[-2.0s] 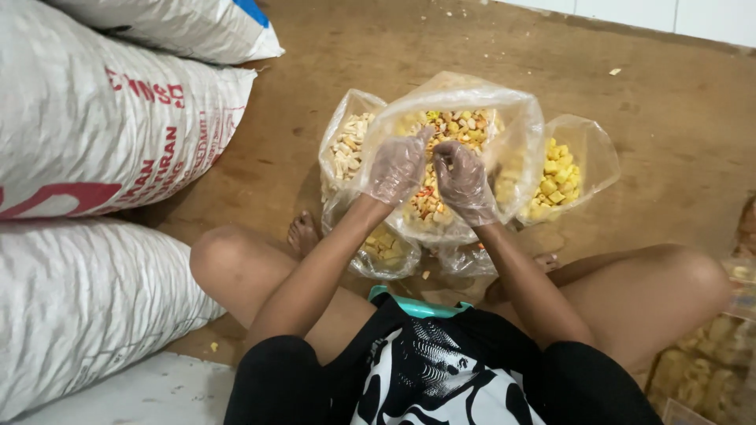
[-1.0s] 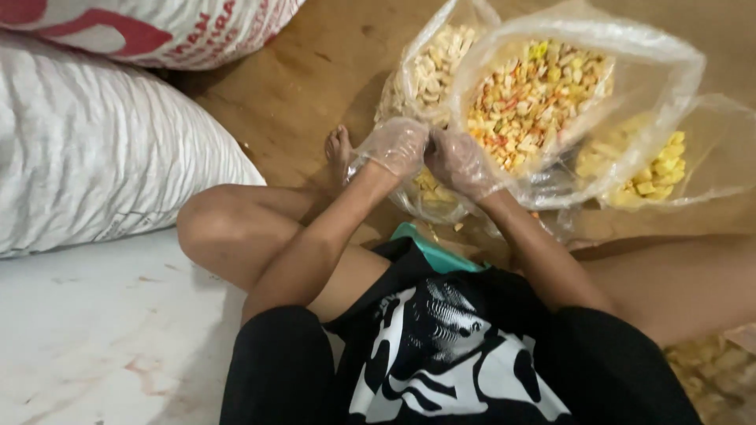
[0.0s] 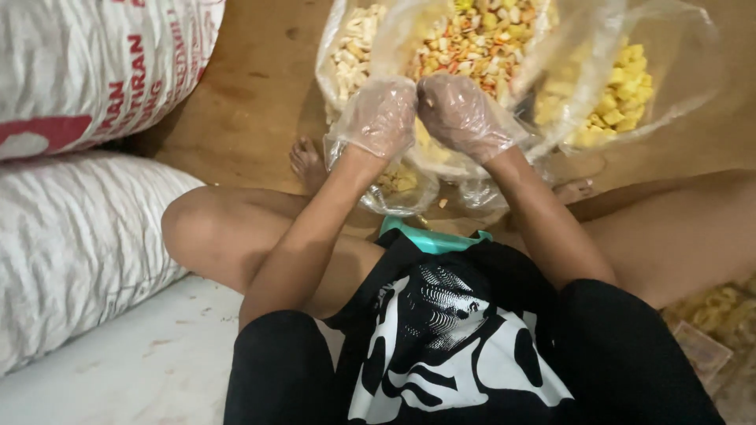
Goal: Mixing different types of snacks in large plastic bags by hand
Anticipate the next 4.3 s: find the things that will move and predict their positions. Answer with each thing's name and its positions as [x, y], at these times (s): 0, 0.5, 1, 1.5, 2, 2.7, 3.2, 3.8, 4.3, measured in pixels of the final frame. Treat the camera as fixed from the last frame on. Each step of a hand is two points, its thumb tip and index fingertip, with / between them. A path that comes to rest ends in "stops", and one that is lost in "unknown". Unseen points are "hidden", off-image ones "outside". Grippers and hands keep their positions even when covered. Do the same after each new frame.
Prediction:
left hand: [398, 109]/[401, 116] [456, 90]/[458, 96] [460, 103]/[460, 111] [453, 85]/[456, 94] [459, 81]/[458, 96] [464, 76]/[462, 96] [513, 51]/[502, 81] [644, 66]/[623, 89] [641, 72]/[642, 88]
right hand: [422, 91]/[423, 108] [481, 87]/[479, 78] [465, 107]/[465, 112] [476, 95]/[460, 82] [459, 99]/[457, 105] [468, 93]/[464, 104] [508, 71]/[508, 94] [650, 96]/[640, 107] [685, 92]/[684, 81]

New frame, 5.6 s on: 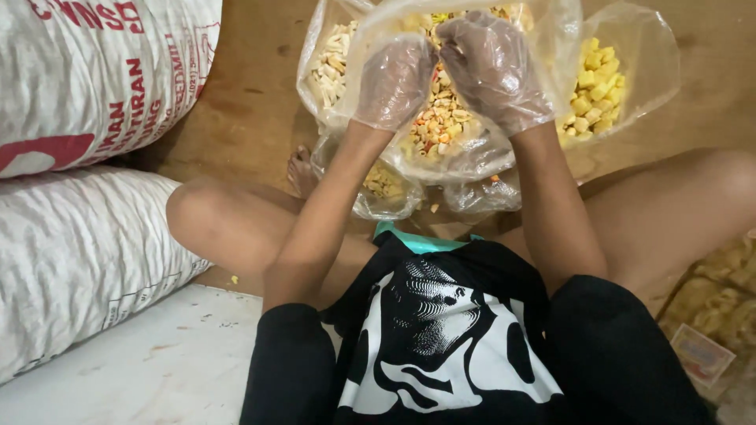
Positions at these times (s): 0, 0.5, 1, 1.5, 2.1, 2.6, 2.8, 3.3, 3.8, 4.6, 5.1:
handful of yellow snack pieces: hidden hidden hidden hidden [449, 71] [483, 65] [529, 67] [658, 74] hidden hidden hidden
left hand: [429, 54]/[429, 71] [438, 74]/[441, 84] [433, 85]/[435, 75] [434, 82]/[442, 89] [450, 78]/[446, 82] [488, 57]/[491, 63] [513, 62]/[518, 68] [606, 73]/[612, 81] [592, 70]/[608, 54] [414, 56]/[433, 38] [422, 50]/[437, 45]
right hand: [442, 41]/[438, 41] [455, 75]/[441, 70] [447, 85]/[440, 90] [435, 109]/[434, 107] [443, 79]/[440, 64] [474, 74]/[472, 51] [504, 77]/[504, 54] [669, 79]/[663, 60] [654, 71]/[660, 54] [478, 51]/[485, 30] [466, 61]/[461, 40]

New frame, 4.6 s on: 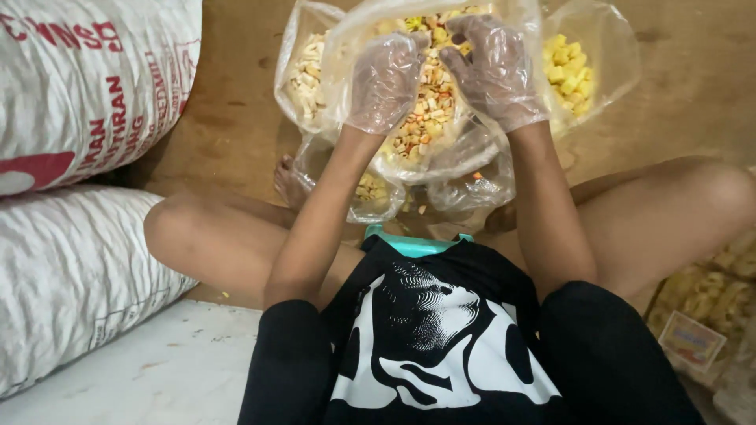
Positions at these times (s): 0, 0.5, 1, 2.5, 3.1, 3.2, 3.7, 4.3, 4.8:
handful of orange and green snack pieces: hidden hidden hidden [413, 75] [419, 52] [422, 53] [463, 58] [539, 116] [524, 155]
left hand: [385, 54]/[404, 36] [396, 49]/[409, 43] [409, 101]/[412, 99] [408, 80]/[409, 79] [414, 58]/[410, 55] [417, 59]/[413, 58] [445, 65]/[449, 58] [520, 125]/[527, 125] [506, 149]/[509, 165]
right hand: [447, 45]/[453, 24] [439, 58]/[433, 37] [438, 92]/[415, 89] [417, 83]/[405, 73] [418, 58]/[410, 40] [421, 61]/[413, 43] [458, 68]/[455, 46] [532, 119]/[531, 105] [522, 157]/[514, 145]

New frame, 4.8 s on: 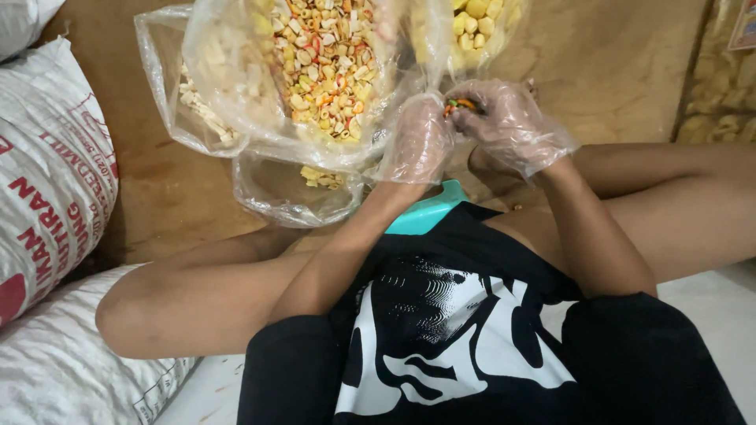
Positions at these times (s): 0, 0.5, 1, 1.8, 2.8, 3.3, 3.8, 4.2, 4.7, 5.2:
handful of orange and green snack pieces: [459, 106] [449, 120] [440, 132] stops
handful of white snack pieces: hidden hidden hidden hidden hidden hidden hidden [322, 9] [235, 41] [110, 112]
left hand: [439, 105]/[449, 122] [429, 96]/[438, 110] [383, 97]/[387, 97] [274, 117]/[278, 98] [312, 37]/[305, 16] [335, 5]/outside [336, 17]/[330, 22] [303, 15]/[309, 3] [227, 42]/[232, 30] [93, 118]/[122, 119]
right hand: [456, 113]/[443, 100] [461, 105]/[440, 100] [393, 83]/[380, 86] [325, 40]/[301, 41] [323, 57]/[310, 57] [317, 47]/[306, 50] [322, 51]/[311, 60] [339, 16]/[322, 1] [242, 36]/[225, 27] [107, 91]/[98, 99]

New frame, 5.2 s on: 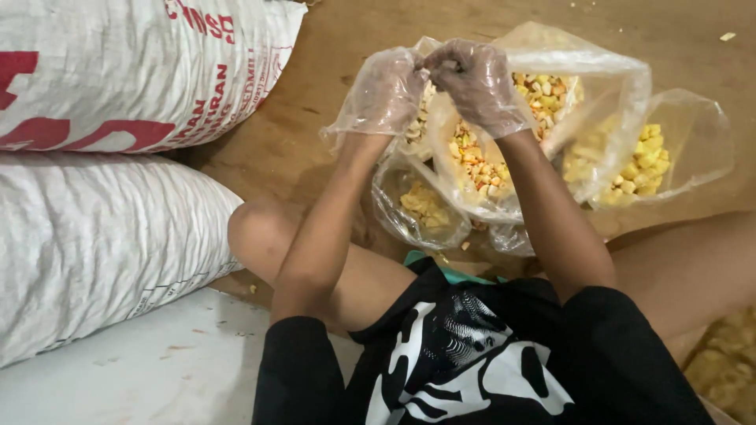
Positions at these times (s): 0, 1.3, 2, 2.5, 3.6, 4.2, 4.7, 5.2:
left hand: [421, 68]/[421, 79] [515, 102]/[512, 111] [494, 120]/[495, 132] [455, 149]/[451, 156] [455, 147]/[454, 152] [495, 132]/[495, 135] [508, 111]/[509, 111] [424, 143]/[424, 157]
right hand: [433, 60]/[426, 60] [581, 100]/[578, 91] [539, 128]/[531, 115] [492, 139]/[484, 141] [473, 150]/[471, 149] [479, 138]/[478, 142] [511, 107]/[510, 111] [436, 162]/[434, 169]

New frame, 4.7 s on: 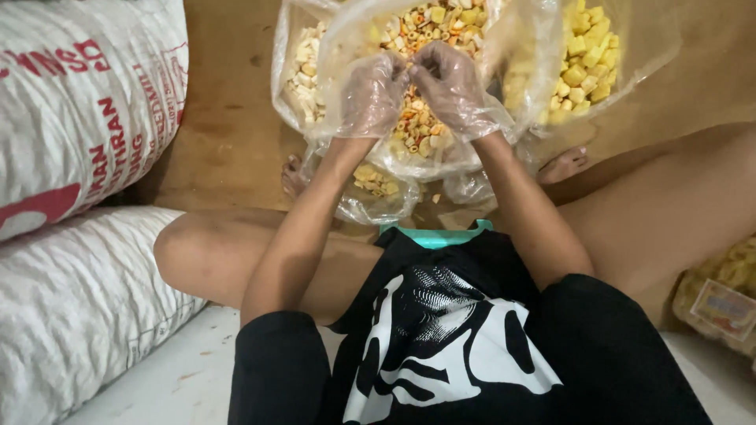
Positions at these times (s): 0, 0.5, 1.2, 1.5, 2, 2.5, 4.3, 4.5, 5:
left hand: [409, 73]/[412, 72] [332, 138]/[337, 154] [352, 139]/[362, 122] [379, 108]/[392, 111] [407, 103]/[411, 103] [412, 76]/[413, 54] [410, 100]/[410, 90] [402, 97]/[405, 92] [407, 97]/[402, 97]
right hand: [413, 65]/[413, 71] [354, 153]/[357, 160] [406, 113]/[403, 112] [433, 104]/[431, 103] [434, 111]/[421, 112] [412, 123]/[420, 133] [426, 83]/[417, 77] [415, 79]/[417, 80] [403, 81]/[401, 76]

